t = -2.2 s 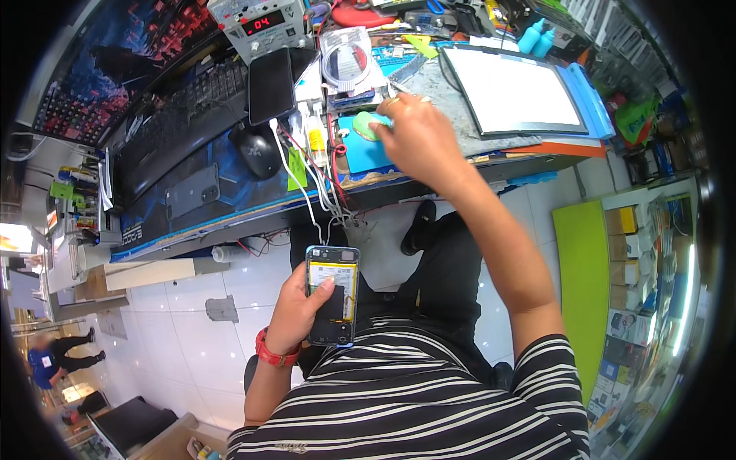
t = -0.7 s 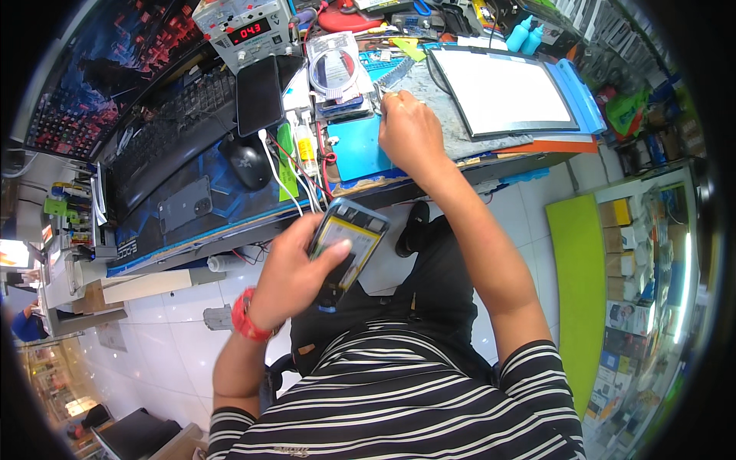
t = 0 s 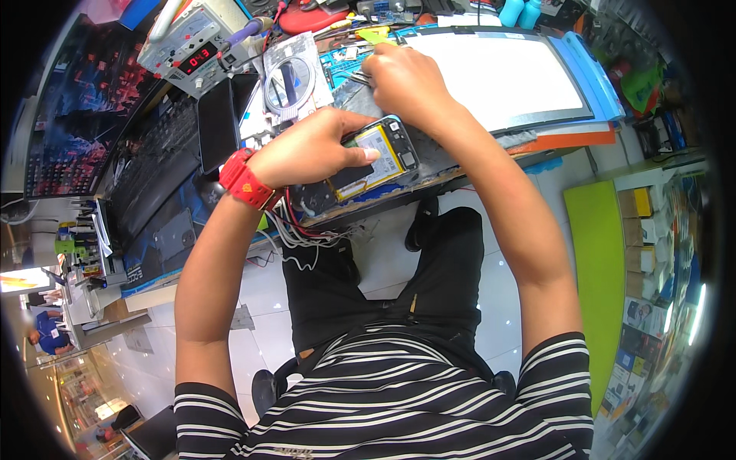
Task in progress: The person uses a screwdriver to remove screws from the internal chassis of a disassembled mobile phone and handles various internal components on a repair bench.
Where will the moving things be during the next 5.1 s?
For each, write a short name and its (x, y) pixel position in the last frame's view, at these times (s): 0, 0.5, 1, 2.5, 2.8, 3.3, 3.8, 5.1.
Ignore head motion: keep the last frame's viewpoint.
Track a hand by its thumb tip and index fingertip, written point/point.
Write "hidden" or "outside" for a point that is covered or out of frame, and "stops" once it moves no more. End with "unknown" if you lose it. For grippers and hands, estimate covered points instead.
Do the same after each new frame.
opened phone chassis with battery: (363, 162) (379, 148) (349, 155) (349, 155) (349, 155) (349, 155) (351, 154) (355, 152)
green electric screwdriver: hidden hidden hidden (399, 276) (452, 245) (453, 278) (440, 262) (450, 253)
left hand: (372, 159)/(379, 137) (381, 139)/(378, 124) (54, 227)/(39, 225) (376, 307)/(367, 297) (373, 251)/(364, 232) (394, 246)/(384, 220) (399, 181)/(391, 160) (406, 169)/(395, 165)
right hand: (381, 77)/(377, 73) (464, 125)/(459, 110) (516, 262)/(520, 252) (391, 286)/(391, 255) (469, 238)/(447, 219) (458, 280)/(447, 254) (442, 264)/(427, 239) (451, 263)/(441, 226)

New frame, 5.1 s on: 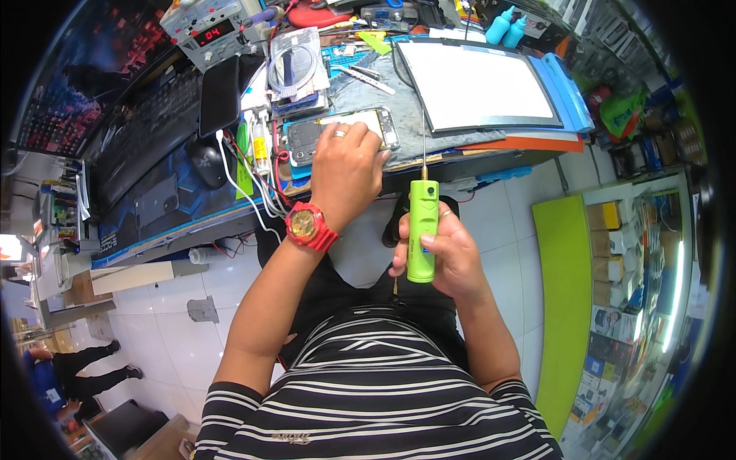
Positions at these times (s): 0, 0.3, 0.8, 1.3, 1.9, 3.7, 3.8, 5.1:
green electric screwdriver: (422, 228) (426, 219) (424, 210) (412, 214) (407, 218) (409, 224) (410, 224) (429, 202)
left hand: (386, 154)/(376, 149) (373, 162)/(370, 149) (391, 151)/(391, 142) (368, 163)/(366, 161) (375, 156)/(368, 153) (388, 141)/(369, 151) (388, 141)/(370, 151) (403, 144)/(397, 134)
right hand: (424, 235)/(415, 204) (427, 229)/(416, 202) (429, 213)/(414, 180) (431, 202)/(400, 196) (420, 215)/(397, 195) (419, 186)/(390, 212) (420, 186)/(390, 212) (440, 167)/(405, 189)

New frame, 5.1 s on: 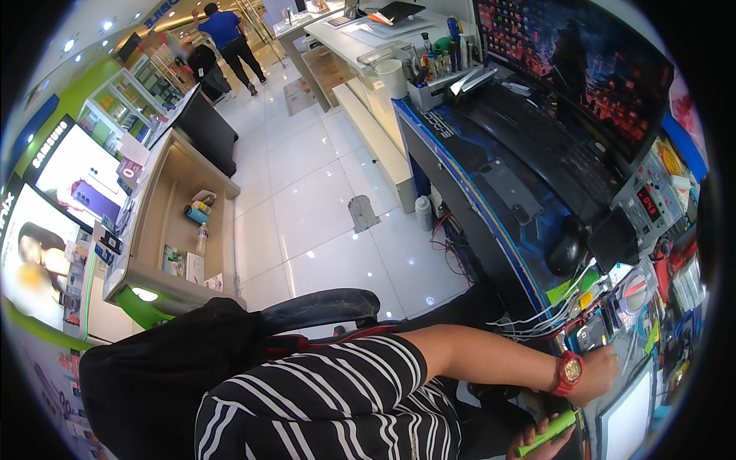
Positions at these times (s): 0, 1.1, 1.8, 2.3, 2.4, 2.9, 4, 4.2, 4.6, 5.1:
left hand: (585, 394)/(591, 386) (592, 385)/(591, 380) (594, 384)/(592, 378) (595, 388)/(592, 380) (596, 388)/(593, 380) (590, 387)/(592, 383) (591, 381)/(592, 375) (596, 384)/(592, 376) stops

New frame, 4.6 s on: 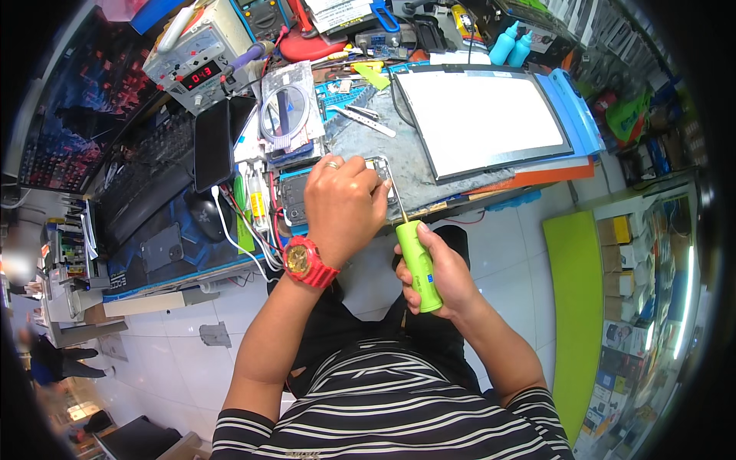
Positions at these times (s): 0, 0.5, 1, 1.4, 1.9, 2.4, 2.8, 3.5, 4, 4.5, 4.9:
green electric screwdriver: (419, 263) (424, 257) (414, 261) (415, 261) (419, 261) (441, 249) (434, 253) (438, 248) (434, 245) (425, 247) (425, 253)
right hand: (425, 223)/(397, 250) (424, 220)/(405, 249) (418, 224)/(396, 251) (421, 222)/(397, 248) (424, 221)/(401, 248) (433, 211)/(427, 239) (430, 212)/(416, 245) (429, 210)/(424, 239) (423, 210)/(421, 236) (419, 210)/(414, 236) (418, 217)/(414, 242)

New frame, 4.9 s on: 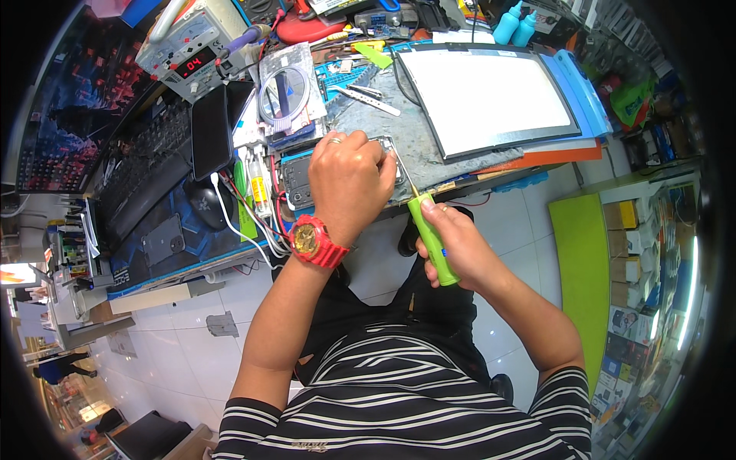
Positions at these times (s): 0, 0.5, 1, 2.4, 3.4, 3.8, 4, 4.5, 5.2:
opened phone chassis with battery: (340, 172) (339, 171) (340, 171) (339, 171) (356, 186) (362, 166) (373, 172) (377, 167) (372, 152)
green electric screwdriver: (432, 237) (431, 235) (432, 231) (435, 226) (457, 290) (462, 300) (463, 298) (448, 288) (420, 288)
left hand: (394, 154)/(375, 167) (394, 154)/(375, 167) (394, 154)/(375, 167) (393, 156)/(374, 168) (420, 205)/(410, 155) (403, 221)/(431, 187) (396, 224)/(410, 185) (390, 225)/(396, 189) (400, 192)/(396, 192)
right hand: (425, 200)/(420, 226) (426, 196)/(420, 224) (425, 194)/(420, 219) (425, 190)/(422, 218) (461, 265)/(447, 276) (467, 278)/(452, 285) (468, 277)/(452, 280) (455, 266)/(437, 269) (426, 250)/(401, 270)

